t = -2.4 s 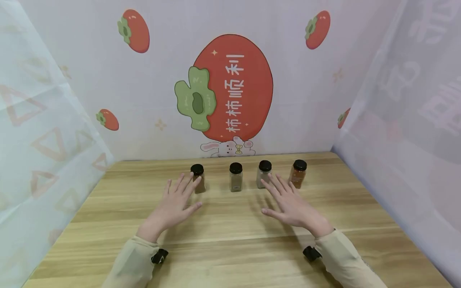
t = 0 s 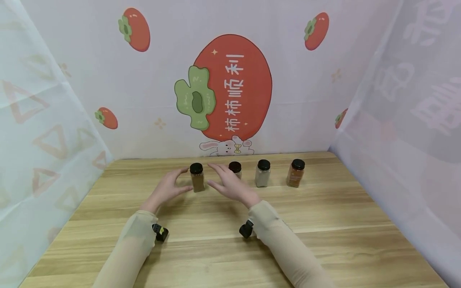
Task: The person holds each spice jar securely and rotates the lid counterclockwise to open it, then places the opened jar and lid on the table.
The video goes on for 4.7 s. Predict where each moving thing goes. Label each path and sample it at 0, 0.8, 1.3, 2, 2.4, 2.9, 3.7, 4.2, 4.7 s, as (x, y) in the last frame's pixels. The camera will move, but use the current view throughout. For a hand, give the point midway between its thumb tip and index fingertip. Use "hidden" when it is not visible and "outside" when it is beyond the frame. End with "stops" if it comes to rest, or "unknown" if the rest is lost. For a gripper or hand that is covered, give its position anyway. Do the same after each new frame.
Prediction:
right hand: (207, 173) (198, 167) (194, 166) (194, 168) stops

